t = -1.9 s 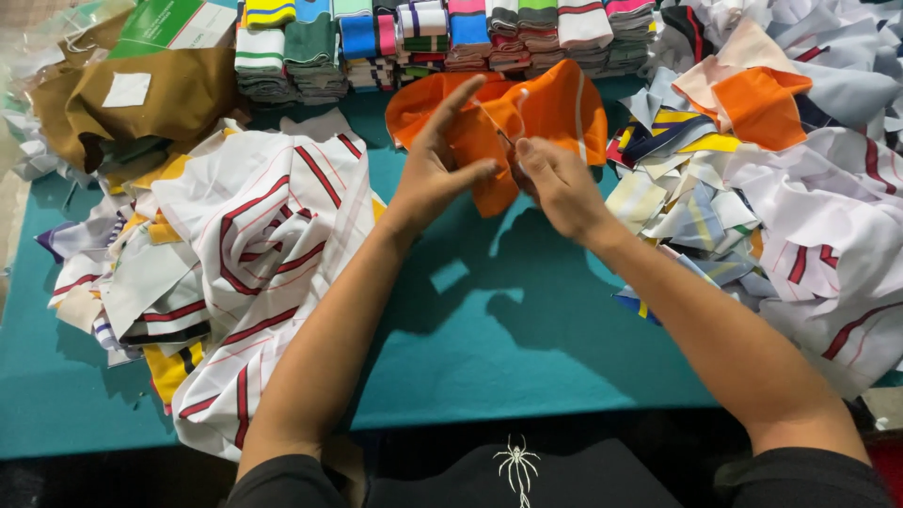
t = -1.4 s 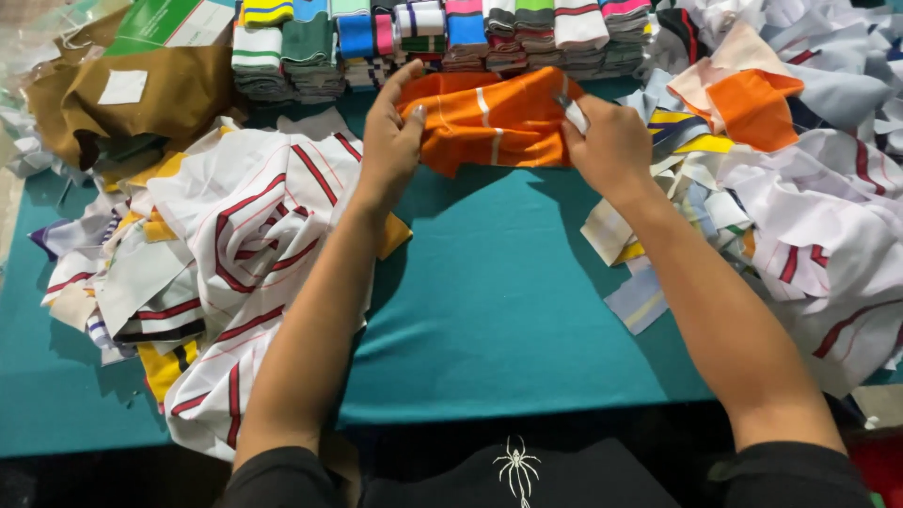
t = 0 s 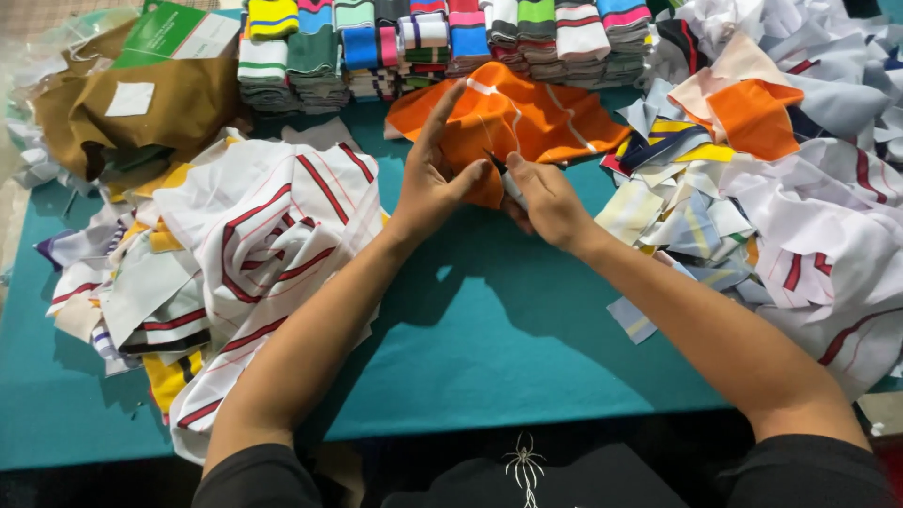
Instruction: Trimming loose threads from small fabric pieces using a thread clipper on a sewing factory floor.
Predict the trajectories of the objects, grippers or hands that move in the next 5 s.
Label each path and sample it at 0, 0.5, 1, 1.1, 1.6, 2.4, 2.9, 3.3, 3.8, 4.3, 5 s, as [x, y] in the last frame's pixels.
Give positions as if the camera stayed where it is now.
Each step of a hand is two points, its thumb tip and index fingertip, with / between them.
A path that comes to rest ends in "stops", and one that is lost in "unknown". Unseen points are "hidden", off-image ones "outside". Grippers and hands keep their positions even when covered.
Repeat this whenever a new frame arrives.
orange fabric with white stripes: [505, 121] [508, 122] [506, 122] [507, 124] [507, 126] [507, 128] [506, 128] [495, 128] [493, 134] [488, 87] [504, 127]
thread clipper with white handle: [509, 181] [513, 172] [510, 168] [509, 168] [513, 170] [516, 171] [515, 168] [526, 151] [586, 118] [637, 92] [519, 179]
left hand: [483, 162]/[459, 87] [497, 168]/[464, 92] [496, 170]/[463, 94] [496, 172]/[463, 92] [505, 181]/[475, 96] [507, 188]/[482, 102] [506, 191]/[487, 103] [432, 119]/[448, 103] [419, 127]/[426, 111] [408, 122]/[376, 44] [475, 152]/[452, 93]
right hand: [509, 156]/[516, 208] [518, 153]/[520, 191] [513, 156]/[511, 188] [514, 157]/[509, 187] [516, 155]/[513, 191] [519, 152]/[523, 190] [517, 146]/[527, 189] [508, 162]/[531, 142] [568, 126]/[575, 95] [617, 67]/[617, 64] [517, 155]/[511, 189]

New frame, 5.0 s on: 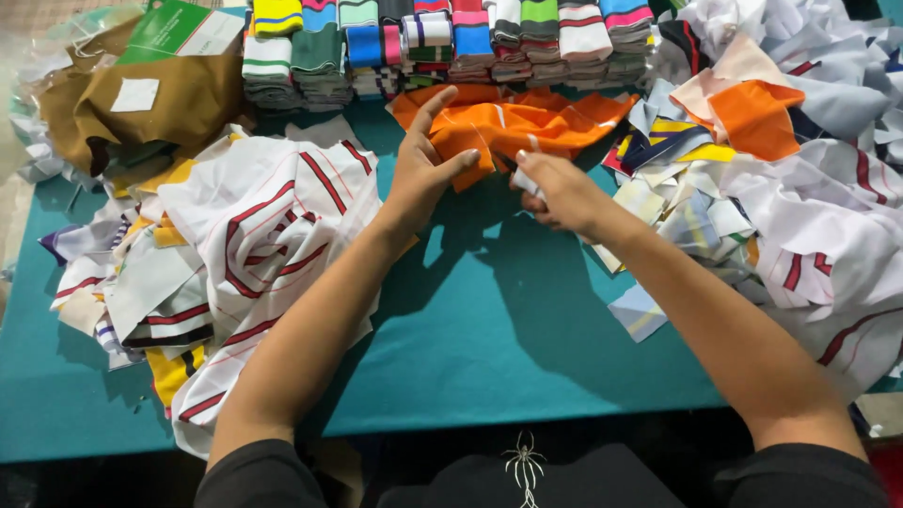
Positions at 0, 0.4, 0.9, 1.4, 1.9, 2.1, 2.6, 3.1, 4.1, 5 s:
thread clipper with white handle: [522, 179] [513, 181] [512, 177] [514, 178] [512, 176] [510, 176] [512, 176] [512, 172] [518, 181] [640, 110]
left hand: [479, 151]/[456, 92] [487, 160]/[458, 88] [494, 168]/[461, 92] [497, 172]/[464, 93] [495, 168]/[462, 90] [496, 171]/[464, 90] [501, 177]/[469, 92] [504, 181]/[474, 95] [514, 193]/[487, 99] [433, 117]/[427, 78]
right hand: [521, 155]/[514, 189] [517, 158]/[509, 192] [518, 162]/[515, 191] [520, 164]/[514, 191] [515, 165]/[516, 193] [515, 165]/[518, 195] [515, 166]/[518, 197] [518, 167]/[516, 197] [518, 162]/[522, 198] [626, 107]/[621, 114]

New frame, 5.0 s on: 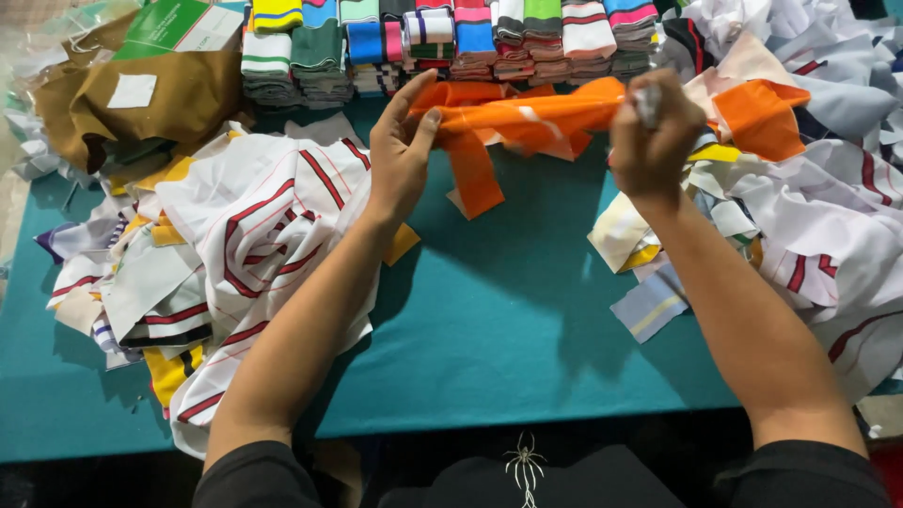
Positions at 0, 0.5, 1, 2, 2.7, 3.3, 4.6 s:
orange fabric with white stripes: [511, 124] [508, 149] [526, 137] [526, 125] stops
thread clipper with white handle: [646, 106] [593, 117] [619, 100] [537, 162] [515, 193] [513, 191] [516, 177]
left hand: [436, 112]/[430, 73] [443, 130]/[442, 99] [434, 147]/[471, 126] [456, 141]/[467, 102] [479, 152]/[451, 79] [489, 158]/[458, 77] [502, 164]/[449, 81]
right hand: [632, 103]/[627, 110] [576, 114]/[585, 118] [591, 105]/[619, 78] [532, 136]/[531, 178] [515, 162]/[503, 213] [521, 156]/[501, 206] [518, 160]/[512, 195]

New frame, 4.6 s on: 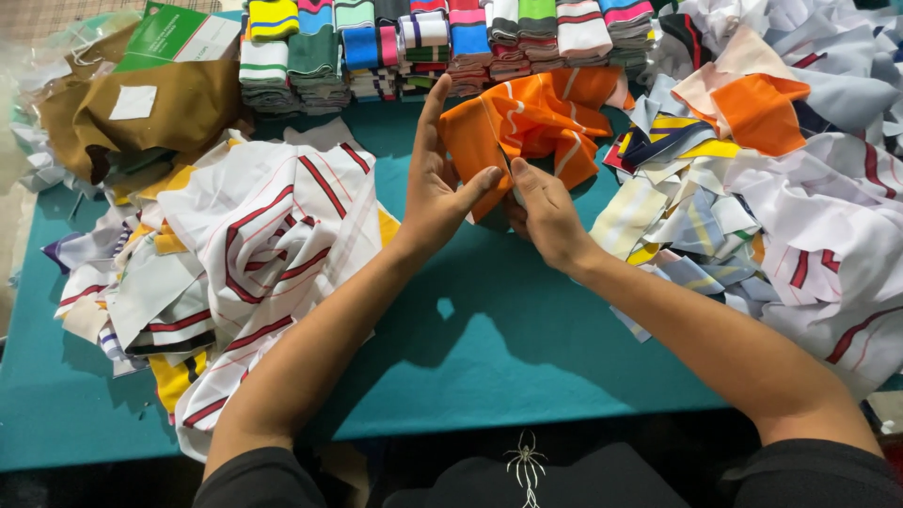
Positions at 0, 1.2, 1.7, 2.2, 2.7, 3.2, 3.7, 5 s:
thread clipper with white handle: [512, 179] [516, 168] [521, 175] [515, 170] [530, 174] [531, 173] [532, 170] [513, 158]
left hand: [498, 167]/[442, 85] [509, 180]/[477, 98] [511, 182]/[474, 99] [507, 180]/[462, 96] [519, 198]/[492, 106] [520, 197]/[491, 106] [522, 202]/[495, 108] [502, 180]/[475, 101]
right hand: [514, 162]/[509, 197] [522, 160]/[516, 192] [523, 157]/[505, 182] [520, 160]/[509, 195] [536, 149]/[498, 161] [531, 149]/[499, 158] [534, 144]/[522, 181] [519, 148]/[530, 186]

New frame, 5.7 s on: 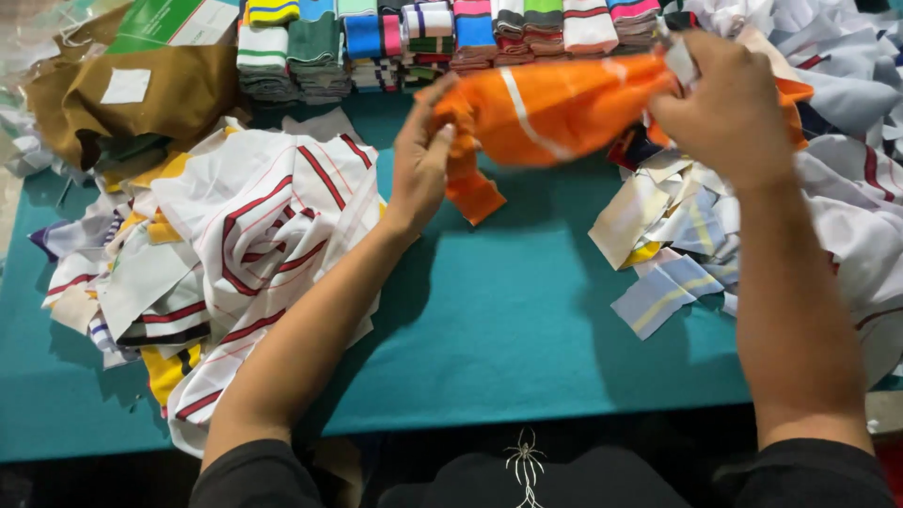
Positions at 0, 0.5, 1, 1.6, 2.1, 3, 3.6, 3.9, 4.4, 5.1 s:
thread clipper with white handle: [679, 61] [627, 103] [529, 162] [522, 171] [520, 164] [520, 160] [522, 156] [524, 161] [526, 155] [528, 162]
left hand: [449, 125]/[449, 76] [447, 136]/[462, 88] [472, 146]/[449, 79] [501, 162]/[476, 90] [505, 165]/[483, 92] [510, 171]/[487, 94] [515, 179]/[494, 98] [512, 185]/[496, 100] [519, 189]/[500, 90] [521, 189]/[504, 87]
right hand: [671, 97]/[658, 70] [626, 116]/[626, 124] [532, 137]/[521, 177] [523, 143]/[523, 192] [526, 146]/[522, 184] [526, 148]/[522, 180] [530, 146]/[527, 185] [530, 145]/[524, 187] [538, 135]/[525, 197] [532, 129]/[525, 182]

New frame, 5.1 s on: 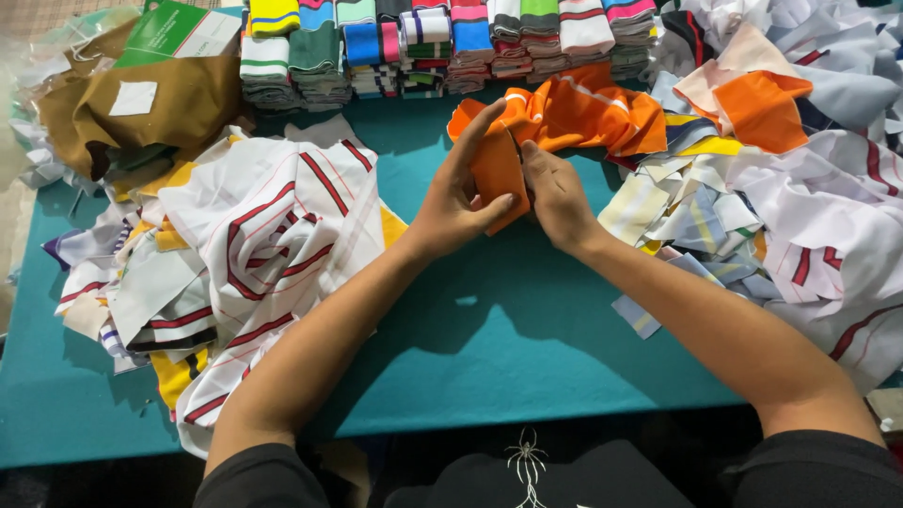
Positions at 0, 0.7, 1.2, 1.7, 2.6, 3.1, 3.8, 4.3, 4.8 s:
orange fabric with white stripes: [550, 120] [516, 124] [520, 134] [514, 139] [530, 139] stops
thread clipper with white handle: [523, 164] [591, 118] [656, 79] [596, 116] [511, 176] [509, 168] stops
left hand: [515, 190]/[496, 90] [422, 117]/[418, 78] [469, 144]/[481, 117] [471, 157]/[492, 112] [470, 138]/[459, 92] [499, 163]/[487, 102] [498, 163]/[478, 98] [496, 157]/[475, 91] [503, 173]/[482, 98]
right hand: [526, 131]/[520, 184] [585, 129]/[605, 126] [631, 63]/[634, 65] [611, 133]/[630, 130] [515, 152]/[509, 198] [518, 149]/[520, 201] stops

